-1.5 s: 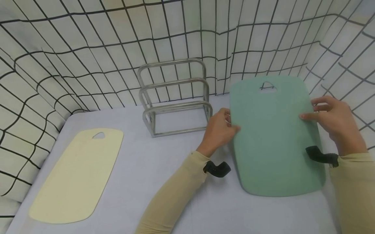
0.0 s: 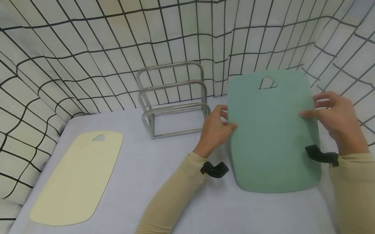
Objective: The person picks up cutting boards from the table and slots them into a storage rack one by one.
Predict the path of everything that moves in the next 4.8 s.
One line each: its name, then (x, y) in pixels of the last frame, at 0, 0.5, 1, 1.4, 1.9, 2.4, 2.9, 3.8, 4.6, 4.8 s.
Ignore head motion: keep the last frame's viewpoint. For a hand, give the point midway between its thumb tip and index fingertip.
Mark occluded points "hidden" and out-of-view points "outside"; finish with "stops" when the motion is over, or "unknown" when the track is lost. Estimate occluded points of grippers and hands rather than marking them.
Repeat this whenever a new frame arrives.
green cutting board: (274, 130) (274, 128) (274, 125) (275, 124) (275, 123) (275, 121) (274, 119) (258, 116) (241, 115) (237, 115)
left hand: (225, 116) (225, 115) (225, 113) (225, 113) (225, 112) (224, 112) (224, 110) (206, 111) (190, 113) (185, 113)
right hand: (303, 104) (304, 102) (305, 99) (305, 98) (304, 97) (305, 96) (305, 95) (289, 93) (272, 93) (269, 93)

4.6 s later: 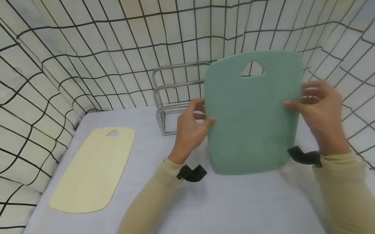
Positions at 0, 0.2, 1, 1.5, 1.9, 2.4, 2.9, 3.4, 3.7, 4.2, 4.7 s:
green cutting board: (253, 112) (249, 112) (233, 114) (224, 114) (217, 114) (211, 112) (205, 110) (201, 108) (198, 107) (195, 105) (194, 104)
left hand: (203, 109) (199, 110) (184, 112) (175, 113) (168, 113) (161, 113) (156, 112) (151, 111) (148, 110) (145, 109) (144, 109)
right hand: (282, 92) (279, 92) (265, 94) (256, 96) (249, 97) (243, 95) (239, 93) (235, 92) (232, 90) (229, 89) (229, 90)

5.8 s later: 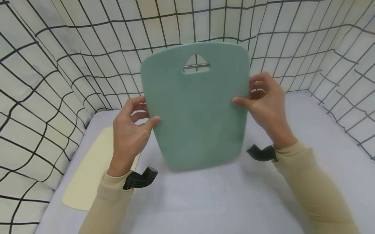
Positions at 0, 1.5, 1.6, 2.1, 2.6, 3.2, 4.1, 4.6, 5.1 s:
green cutting board: (197, 107) (177, 105) (175, 104) (169, 101) (162, 100) (155, 98) (142, 97) (139, 95) (133, 95)
left hand: (148, 109) (128, 110) (126, 109) (118, 109) (112, 109) (106, 108) (92, 105) (89, 104) (83, 104)
right hand: (233, 92) (216, 92) (214, 92) (209, 88) (204, 87) (197, 83) (184, 82) (182, 81) (176, 82)

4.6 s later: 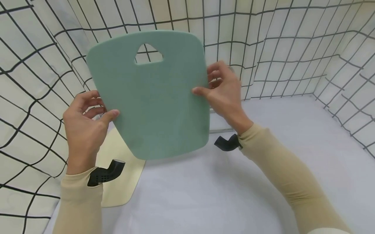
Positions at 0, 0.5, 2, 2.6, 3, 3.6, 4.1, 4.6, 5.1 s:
green cutting board: (153, 95) (147, 95) (133, 96) (130, 94) (128, 92) (124, 91) (121, 89) (118, 88) (118, 85)
left hand: (105, 102) (99, 102) (85, 103) (81, 102) (79, 100) (77, 99) (74, 98) stops
right hand: (194, 82) (188, 83) (172, 83) (169, 82) (166, 81) (163, 80) (160, 79) (158, 77) (157, 75)

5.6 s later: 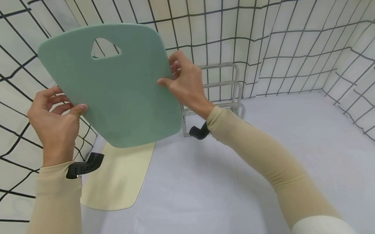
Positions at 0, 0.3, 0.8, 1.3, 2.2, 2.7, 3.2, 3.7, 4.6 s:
green cutting board: (117, 86) (116, 85) (115, 83) (113, 81) (112, 79) (113, 77) (116, 76) (119, 74) (126, 71)
left hand: (72, 97) (71, 96) (69, 94) (67, 92) (65, 90) (67, 87) (69, 86) (73, 85) (81, 80)
right hand: (157, 74) (156, 73) (155, 72) (154, 71) (152, 69) (154, 67) (155, 65) (158, 64) (165, 61)

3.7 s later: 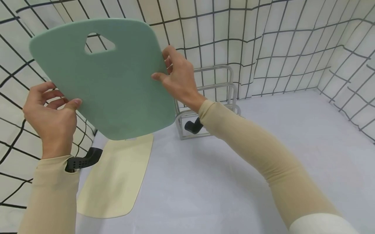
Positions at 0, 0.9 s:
green cutting board: (111, 79) (118, 75)
left hand: (64, 91) (72, 86)
right hand: (150, 68) (157, 65)

